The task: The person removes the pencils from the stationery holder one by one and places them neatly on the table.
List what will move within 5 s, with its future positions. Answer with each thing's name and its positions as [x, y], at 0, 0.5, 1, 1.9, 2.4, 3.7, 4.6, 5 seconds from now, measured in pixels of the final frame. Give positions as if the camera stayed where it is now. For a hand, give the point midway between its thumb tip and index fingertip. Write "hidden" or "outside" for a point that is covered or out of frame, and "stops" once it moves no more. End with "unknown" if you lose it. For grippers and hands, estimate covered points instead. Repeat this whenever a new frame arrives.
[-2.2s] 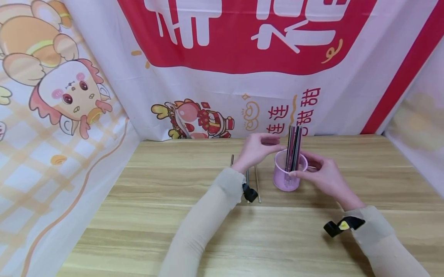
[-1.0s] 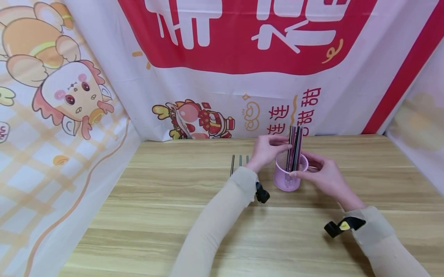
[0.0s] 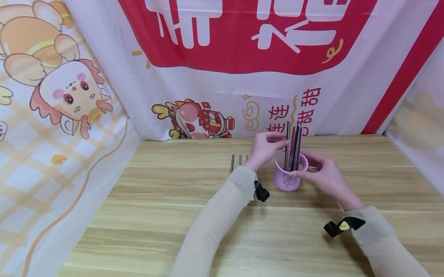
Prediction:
black pencil: [287, 146] [285, 142] [283, 139] [258, 128] [238, 136] [220, 168] [220, 175] [221, 176]
left hand: [284, 138] [282, 131] [279, 127] [252, 118] [233, 125] [219, 155] [220, 163] [220, 164]

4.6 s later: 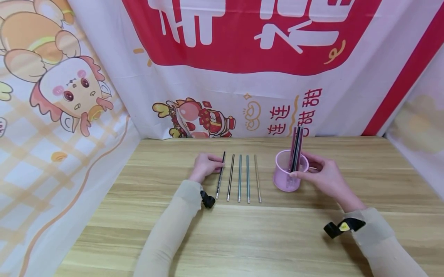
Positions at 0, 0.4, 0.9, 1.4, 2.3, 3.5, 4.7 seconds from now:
left hand: [220, 162] [220, 164] [220, 164] [219, 161] [250, 146] [282, 145] [289, 144]

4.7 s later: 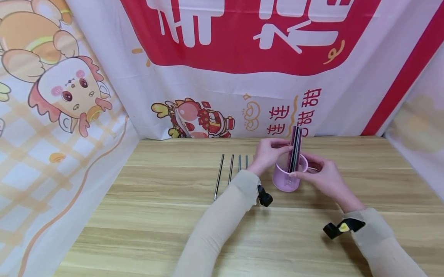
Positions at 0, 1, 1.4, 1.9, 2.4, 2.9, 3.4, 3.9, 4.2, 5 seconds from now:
pink pencil: [291, 148] [288, 146] [284, 142] [271, 130] [243, 130] [228, 138] [216, 151] [209, 160] [207, 166] [208, 175]
left hand: [288, 144] [284, 139] [280, 133] [265, 121] [237, 119] [222, 128] [212, 137] [208, 145] [207, 152] [209, 163]

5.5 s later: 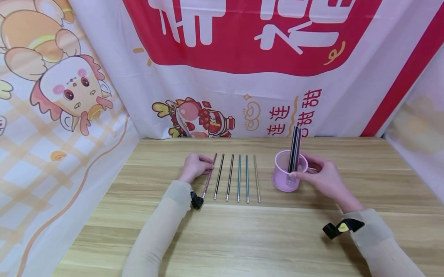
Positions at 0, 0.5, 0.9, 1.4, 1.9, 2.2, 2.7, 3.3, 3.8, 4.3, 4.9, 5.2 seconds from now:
black pencil: hidden hidden hidden hidden hidden hidden hidden [292, 148] [291, 148] [288, 148] [283, 145] [281, 142]
left hand: [210, 164] [211, 163] [212, 154] [235, 143] [263, 143] [275, 145] [284, 145] [290, 145] [289, 145] [286, 143] [280, 136] [278, 133]

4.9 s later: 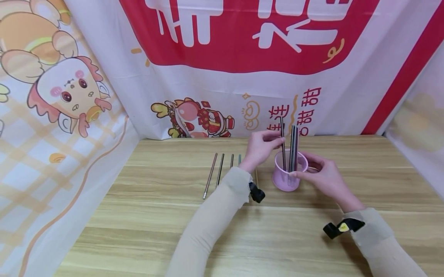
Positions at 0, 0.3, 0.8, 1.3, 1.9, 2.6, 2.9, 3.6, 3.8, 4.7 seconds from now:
black pencil: [283, 144] [281, 142] [274, 135] [259, 130] [232, 129] [210, 140] [204, 146] [200, 167] [200, 170] [201, 173]
left hand: [280, 136] [277, 132] [269, 126] [253, 122] [227, 121] [207, 128] [201, 133] [201, 154] [201, 159] [202, 163]

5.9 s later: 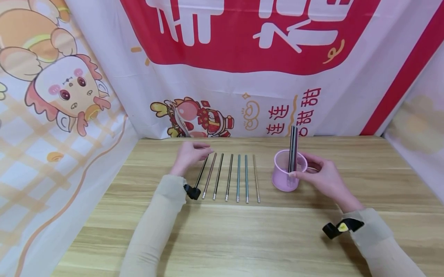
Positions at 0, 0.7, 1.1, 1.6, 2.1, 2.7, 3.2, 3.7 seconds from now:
left hand: [208, 147] [251, 142] [271, 143] [283, 145] [288, 146] [288, 144] [288, 144] [286, 139]

